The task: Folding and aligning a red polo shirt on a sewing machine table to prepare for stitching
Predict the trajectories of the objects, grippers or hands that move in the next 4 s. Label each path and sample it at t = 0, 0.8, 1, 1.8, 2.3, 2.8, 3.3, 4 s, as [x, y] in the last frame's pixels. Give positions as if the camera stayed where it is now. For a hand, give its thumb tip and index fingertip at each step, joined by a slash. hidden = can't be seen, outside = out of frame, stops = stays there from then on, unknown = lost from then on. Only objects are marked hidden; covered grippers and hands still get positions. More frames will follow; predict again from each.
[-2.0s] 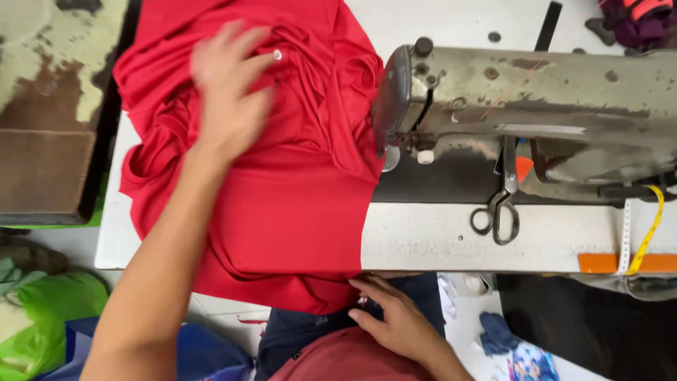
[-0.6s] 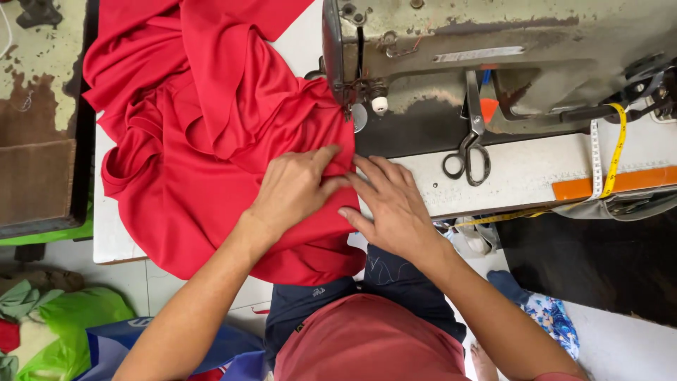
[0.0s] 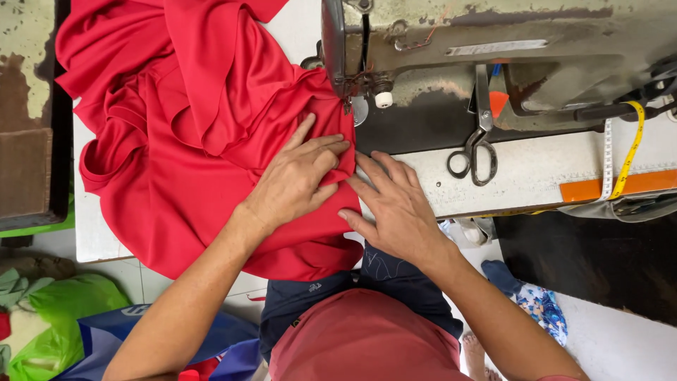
left hand: [342, 179]/[333, 169] [342, 167]/[337, 161] [341, 173]/[335, 170] [342, 157]/[336, 157] [342, 166]/[337, 169] [341, 155]/[336, 157] [337, 171]/[337, 143] [276, 153]/[256, 158]
right hand: [342, 214]/[348, 179] [346, 216]/[344, 180] [346, 215]/[343, 180] [347, 200]/[346, 166] [348, 209]/[346, 173] [347, 199]/[344, 162] [372, 193]/[371, 147] [522, 143]/[460, 110]

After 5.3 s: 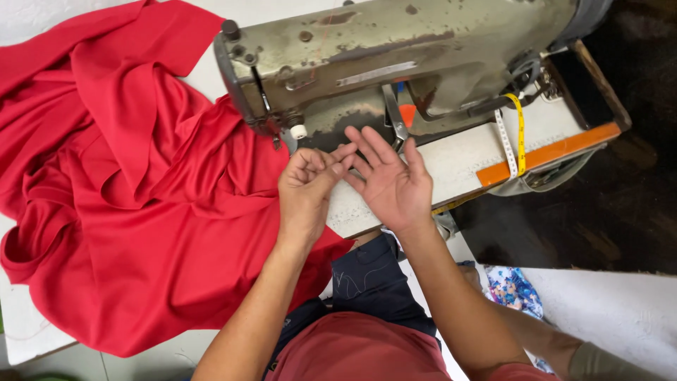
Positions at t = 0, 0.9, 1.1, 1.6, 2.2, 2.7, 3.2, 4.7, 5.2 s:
left hand: [345, 164]/[323, 168] [286, 202]/[270, 205] [284, 201]/[268, 206] [285, 201]/[270, 206] [288, 203]/[271, 206] [287, 203]/[272, 206] [287, 203]/[271, 207] [337, 169]/[319, 174] [248, 224]/[243, 217]
right hand: [414, 142]/[366, 127] [408, 146]/[367, 132] [410, 145]/[367, 133] [411, 146]/[369, 135] [413, 147]/[371, 135] [414, 147]/[372, 137] [413, 148]/[371, 136] [408, 146]/[364, 134] [390, 162]/[352, 150]

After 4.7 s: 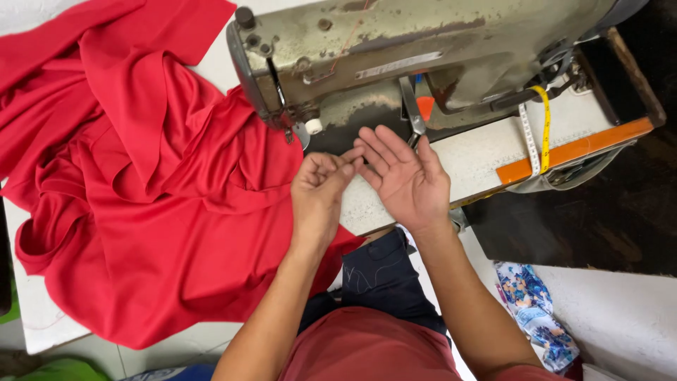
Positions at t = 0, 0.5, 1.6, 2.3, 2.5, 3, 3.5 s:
left hand: [353, 165]/[334, 170] [262, 222]/[258, 214] [277, 176]/[282, 177] [278, 171]/[273, 175] [285, 177]/[280, 177] [289, 178]/[284, 175] [289, 171]/[281, 169]
right hand: [429, 141]/[382, 128] [410, 158]/[369, 145] [309, 227]/[297, 191] [312, 223]/[301, 188] [312, 224]/[300, 187] [308, 224]/[297, 186] [304, 216]/[295, 179]

